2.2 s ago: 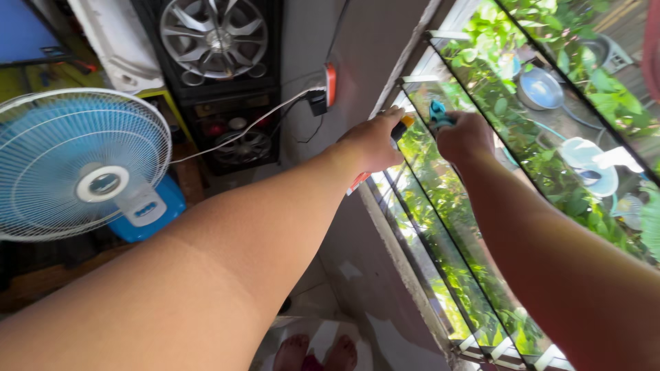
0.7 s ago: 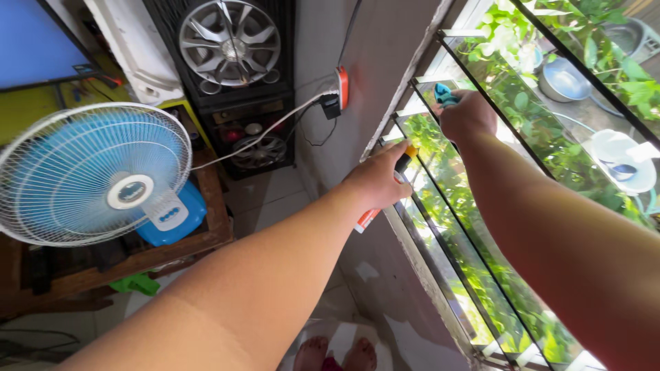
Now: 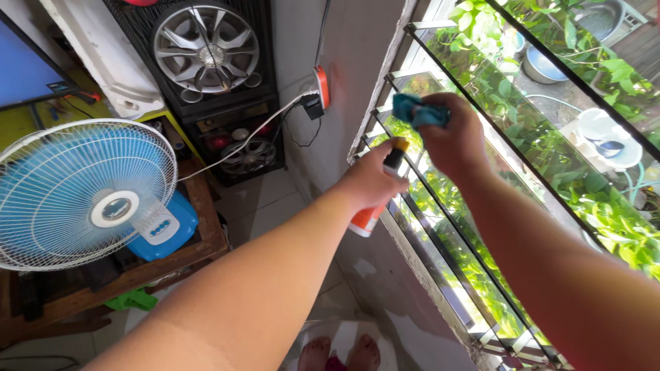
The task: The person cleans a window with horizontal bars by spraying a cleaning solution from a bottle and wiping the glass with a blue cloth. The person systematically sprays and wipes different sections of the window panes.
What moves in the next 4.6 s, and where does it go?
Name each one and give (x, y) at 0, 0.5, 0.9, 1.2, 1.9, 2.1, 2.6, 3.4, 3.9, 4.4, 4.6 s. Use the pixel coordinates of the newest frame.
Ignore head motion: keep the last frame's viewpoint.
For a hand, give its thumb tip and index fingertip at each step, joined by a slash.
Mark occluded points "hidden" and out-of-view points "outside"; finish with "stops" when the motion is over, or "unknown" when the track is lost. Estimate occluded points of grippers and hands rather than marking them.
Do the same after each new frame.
orange spray bottle with yellow nozzle: (379, 189) (400, 158) (391, 156) (355, 178) (364, 195) (368, 193) (385, 189) (373, 203) (353, 208) (382, 211) (389, 214)
blue cloth: (418, 111) (443, 135) (427, 104) (409, 70) (403, 92) (426, 94) (434, 103) (409, 85) (404, 75) (446, 108) (445, 120)
left hand: (405, 184)/(402, 145) (420, 132)/(418, 115) (416, 136)/(410, 122) (378, 161)/(370, 137) (394, 179)/(386, 158) (397, 177)/(391, 145) (414, 174)/(407, 155) (402, 187)/(393, 173) (377, 191)/(368, 163) (408, 196)/(399, 177) (419, 200)/(412, 175)
right hand: (417, 114)/(428, 102) (433, 172)/(472, 133) (422, 121)/(440, 99) (412, 85)/(427, 67) (400, 100)/(408, 83) (417, 101)/(429, 80) (429, 109)/(436, 107) (407, 89)/(415, 78) (399, 77)/(405, 72) (439, 112)/(447, 102) (445, 130)/(447, 115)

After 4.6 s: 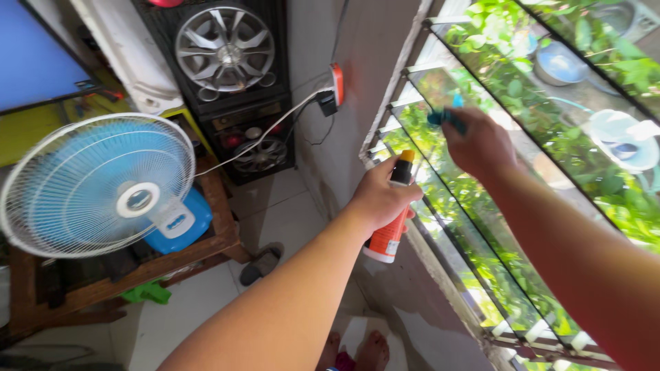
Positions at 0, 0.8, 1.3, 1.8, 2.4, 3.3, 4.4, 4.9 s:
orange spray bottle with yellow nozzle: (392, 208) (427, 196) (440, 200) stops
blue cloth: (447, 116) (502, 175) (520, 211) (549, 237) (567, 268) (566, 270) (571, 285) (570, 282)
left hand: (421, 194)/(414, 169) (458, 186)/(452, 151) (472, 198)/(475, 161) (471, 196)/(472, 161) (468, 197)/(474, 155) (467, 203)/(474, 159) stops
right hand: (446, 126)/(448, 111) (496, 178)/(498, 170) (512, 217)/(520, 198) (540, 243)/(547, 225) (563, 268)/(569, 257) (563, 278)/(577, 265) (577, 292)/(579, 290) (568, 272)/(575, 260)

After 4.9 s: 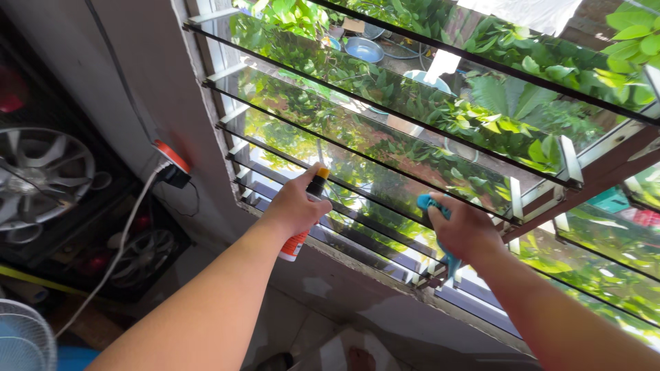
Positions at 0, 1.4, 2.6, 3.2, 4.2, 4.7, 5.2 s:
orange spray bottle with yellow nozzle: (303, 215) (284, 230) (261, 276) (259, 303) (253, 311) (243, 319) (236, 319)
blue cloth: (435, 216) (382, 208) (386, 190) (359, 179) (326, 173) (312, 164) (307, 175)
left hand: (326, 206)/(318, 165) (305, 219)/(290, 180) (276, 252)/(251, 207) (275, 277)/(249, 233) (268, 286)/(244, 241) (257, 295)/(231, 249) (251, 294)/(225, 245)
right hand: (428, 211)/(431, 197) (380, 206)/(376, 189) (377, 184)/(375, 172) (348, 165)/(346, 163) (319, 171)/(319, 166) (299, 159)/(298, 151) (295, 167)/(294, 154)

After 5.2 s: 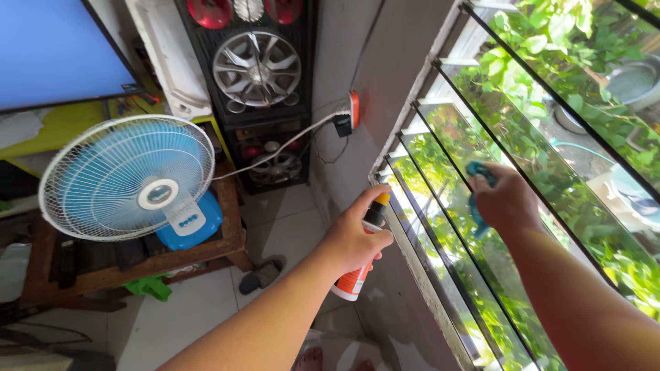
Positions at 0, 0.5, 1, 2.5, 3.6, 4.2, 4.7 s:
orange spray bottle with yellow nozzle: (362, 248) (360, 249) (346, 251) (336, 267) (340, 266) (344, 266) (368, 262)
blue cloth: (478, 189) (468, 181) (448, 168) (439, 115) (438, 137) (441, 116) (470, 183)
left hand: (387, 240)/(391, 192) (385, 241)/(389, 192) (371, 242)/(373, 193) (357, 253)/(355, 203) (362, 254)/(363, 205) (366, 257)/(371, 207) (394, 255)/(401, 207)
right hand: (475, 174)/(479, 163) (464, 166)/(465, 158) (441, 151)/(444, 141) (434, 100)/(445, 93) (435, 129)/(442, 119) (439, 92)/(456, 95) (470, 188)/(485, 160)

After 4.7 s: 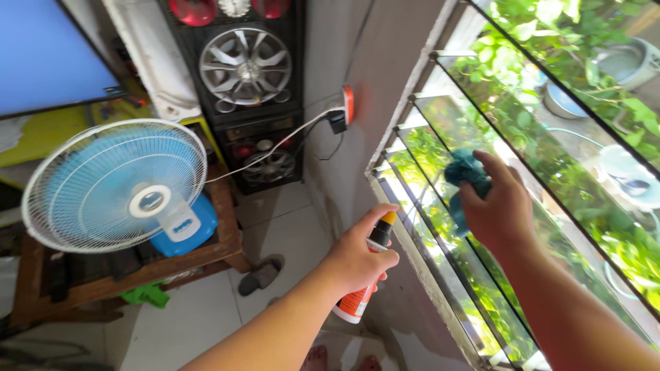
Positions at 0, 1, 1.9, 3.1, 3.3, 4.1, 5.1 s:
orange spray bottle with yellow nozzle: (367, 269) (441, 284) (492, 258) (452, 259) (450, 263) (433, 265) (386, 254)
blue cloth: (466, 182) (584, 285) (568, 272) (569, 276) (535, 235) (553, 246) (495, 198)
left hand: (393, 261)/(398, 210) (473, 286)/(490, 238) (530, 263)/(550, 204) (486, 257)/(481, 215) (486, 259)/(476, 214) (466, 263)/(461, 222) (415, 244)/(410, 206)
right hand: (466, 188)/(480, 158) (595, 284)/(612, 278) (578, 269)/(592, 257) (580, 268)/(565, 259) (546, 233)/(549, 231) (558, 247)/(553, 239) (490, 196)/(494, 184)

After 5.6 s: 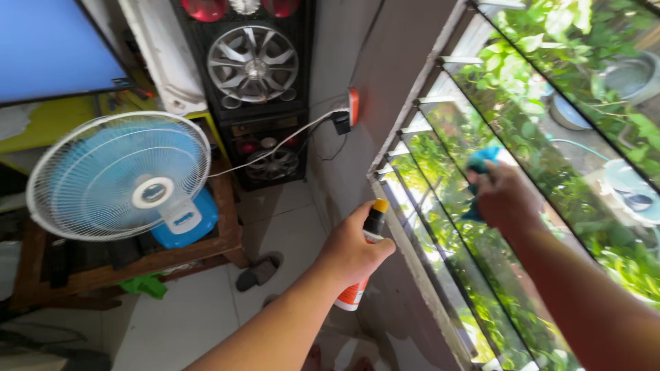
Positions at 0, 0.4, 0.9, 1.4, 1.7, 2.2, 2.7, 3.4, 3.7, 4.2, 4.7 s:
orange spray bottle with yellow nozzle: (363, 257) (353, 257) (355, 257) (342, 261) (345, 262) (346, 262) (354, 264) (361, 266) (370, 261) (371, 264) (363, 271)
blue cloth: (480, 173) (456, 153) (437, 133) (430, 125) (424, 123) (445, 132) (432, 142) (450, 118) (446, 146) (434, 98) (470, 160)
left hand: (389, 246)/(380, 205) (377, 244)/(369, 209) (381, 247)/(374, 208) (369, 250)/(361, 209) (373, 250)/(364, 210) (372, 250)/(365, 209) (384, 253)/(377, 214) (389, 257)/(385, 219) (399, 252)/(395, 216) (397, 256)/(393, 218) (390, 261)/(386, 231)
right hand: (478, 176)/(478, 173) (456, 156)/(454, 141) (436, 134)/(440, 120) (433, 119)/(435, 116) (429, 131)/(425, 122) (444, 135)/(447, 121) (443, 118)/(454, 125) (448, 120)/(468, 107) (439, 164)/(467, 133) (430, 101)/(458, 88) (462, 166)/(479, 153)

